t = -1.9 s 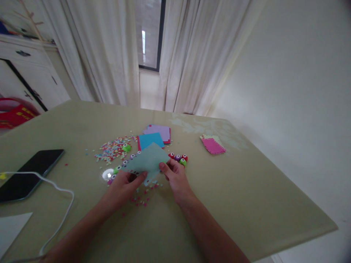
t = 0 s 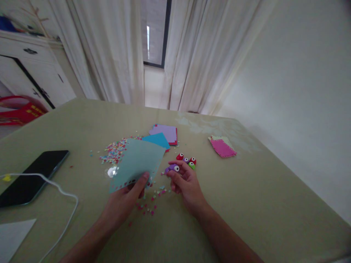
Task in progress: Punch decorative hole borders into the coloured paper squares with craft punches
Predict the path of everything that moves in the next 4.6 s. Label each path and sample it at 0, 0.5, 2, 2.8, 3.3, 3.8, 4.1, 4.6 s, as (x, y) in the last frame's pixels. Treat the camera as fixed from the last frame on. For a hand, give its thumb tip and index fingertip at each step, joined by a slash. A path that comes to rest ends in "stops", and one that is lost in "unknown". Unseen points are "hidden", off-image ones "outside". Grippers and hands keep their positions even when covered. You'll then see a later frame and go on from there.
light blue paper square: (138, 163) (143, 166) (145, 166) (151, 171) (151, 172) (149, 173) (144, 167) (113, 161)
purple craft punch: (174, 169) (179, 172) (172, 168) (173, 170) (172, 170) (171, 173) (179, 165) (178, 163)
left hand: (148, 173)/(137, 196) (155, 178)/(144, 199) (155, 180)/(145, 201) (158, 182)/(149, 202) (159, 184)/(152, 198) (158, 183)/(157, 186) (154, 178)/(149, 191) (132, 167)/(136, 179)
right hand: (167, 170)/(168, 164) (179, 162)/(170, 161) (175, 167)/(173, 163) (171, 169)/(171, 169) (171, 169)/(172, 174) (168, 172)/(170, 174) (175, 167)/(178, 160) (177, 165)/(174, 154)

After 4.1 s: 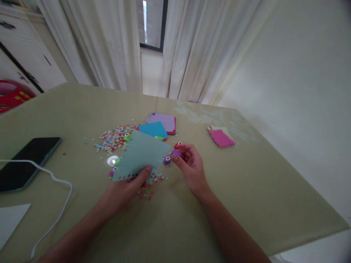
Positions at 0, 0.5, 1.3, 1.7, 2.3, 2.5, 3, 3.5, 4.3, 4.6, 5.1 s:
light blue paper square: (140, 155) (106, 149) (130, 142) (142, 152) (143, 154) (145, 155) (145, 156) (149, 160) (151, 159) stops
purple craft punch: hidden hidden (162, 166) (177, 160) (178, 161) (175, 162) (175, 162) (175, 162) (172, 165) stops
left hand: (151, 166)/(145, 179) (127, 155)/(132, 167) (137, 154)/(139, 151) (154, 164)/(153, 164) (155, 169)/(152, 169) (156, 169)/(152, 169) (156, 170)/(153, 168) (157, 172)/(156, 168) (155, 174)/(154, 168) (155, 174)/(155, 171) (155, 174)/(156, 172)
right hand: (172, 155)/(175, 149) (175, 154)/(172, 143) (159, 171)/(160, 164) (169, 163)/(174, 152) (169, 165)/(174, 154) (166, 167)/(172, 156) (167, 166)/(172, 155) (172, 163)/(173, 156) (170, 165)/(169, 163) stops

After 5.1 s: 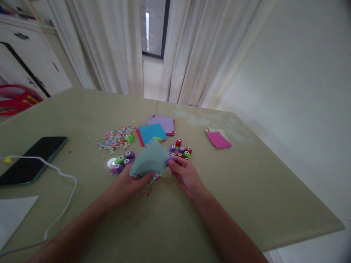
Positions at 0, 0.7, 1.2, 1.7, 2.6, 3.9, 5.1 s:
light blue paper square: (151, 159) (150, 158) (144, 149) (114, 129) (142, 150) (146, 145) (152, 152)
purple craft punch: (127, 162) (127, 162) (127, 162) (127, 162) (164, 158) (159, 163) (154, 170)
left hand: (153, 171)/(154, 170) (152, 168)/(152, 168) (148, 160)/(146, 161) (128, 144)/(124, 145) (142, 156)/(137, 147) (147, 157)/(142, 152) (156, 165)/(155, 164)
right hand: (167, 162)/(166, 161) (169, 158)/(168, 158) (167, 167)/(163, 162) (137, 173)/(135, 161) (160, 161)/(164, 152) (153, 170)/(163, 152) (156, 165)/(160, 153)

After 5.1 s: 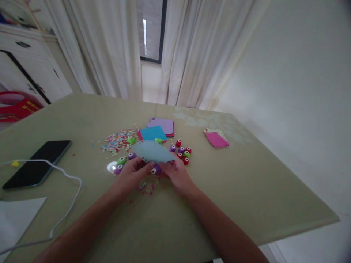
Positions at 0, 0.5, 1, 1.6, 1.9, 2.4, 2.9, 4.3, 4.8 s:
light blue paper square: (153, 152) (148, 147) (151, 149) (150, 149) (149, 150) (150, 149) (150, 148) (141, 144) (111, 125)
purple craft punch: (156, 169) (159, 165) (160, 166) (160, 165) (160, 166) (159, 165) (160, 166) (165, 159) hidden
left hand: (158, 164)/(156, 164) (157, 163)/(153, 171) (156, 159)/(151, 167) (157, 161)/(153, 168) (157, 161)/(153, 168) (158, 161)/(154, 166) (158, 162)/(155, 166) (148, 157)/(146, 159) (116, 139)/(116, 142)
right hand: (158, 164)/(160, 154) (154, 169)/(156, 165) (156, 165)/(155, 165) (157, 164)/(156, 163) (157, 165)/(155, 166) (157, 165)/(155, 165) (158, 165)/(155, 164) (161, 166)/(159, 166) (136, 163)/(132, 153)

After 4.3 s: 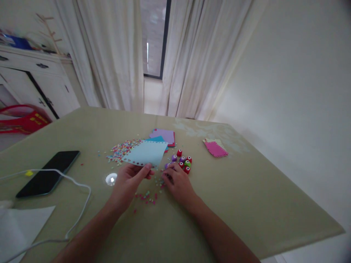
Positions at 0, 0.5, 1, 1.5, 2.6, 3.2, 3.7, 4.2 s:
light blue paper square: (146, 153) (120, 136) (142, 147) (161, 162) stops
purple craft punch: (136, 165) (136, 165) (166, 176) (172, 181) (169, 180) stops
left hand: (153, 165)/(150, 168) (124, 149)/(123, 152) (149, 162)/(148, 169) (167, 177)/(161, 183) (164, 175)/(159, 181) (164, 175)/(159, 180) (164, 175)/(159, 179) (166, 178)/(160, 179)
right hand: (163, 175)/(162, 174) (140, 172)/(136, 162) (156, 180)/(167, 174) (174, 178)/(177, 177) (171, 182)/(174, 178) (171, 182)/(175, 178) (171, 183)/(174, 177) (172, 181)/(174, 175)

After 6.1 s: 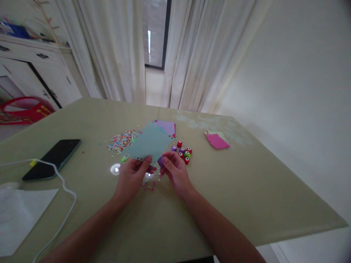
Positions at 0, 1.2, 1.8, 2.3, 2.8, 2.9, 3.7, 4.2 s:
light blue paper square: (149, 143) (155, 148) (157, 151) (157, 149) (157, 152) (157, 153) (158, 151) (149, 140)
left hand: (152, 157)/(151, 165) (156, 163)/(155, 169) (156, 163)/(155, 173) (156, 163)/(157, 170) (156, 163)/(157, 169) (156, 163)/(157, 170) (158, 165)/(158, 171) (153, 156)/(150, 164)
right hand: (164, 157)/(164, 157) (159, 163)/(162, 163) (160, 162)/(161, 170) (160, 161)/(161, 169) (160, 161)/(163, 168) (160, 161)/(163, 169) (160, 162)/(162, 168) (161, 163)/(164, 160)

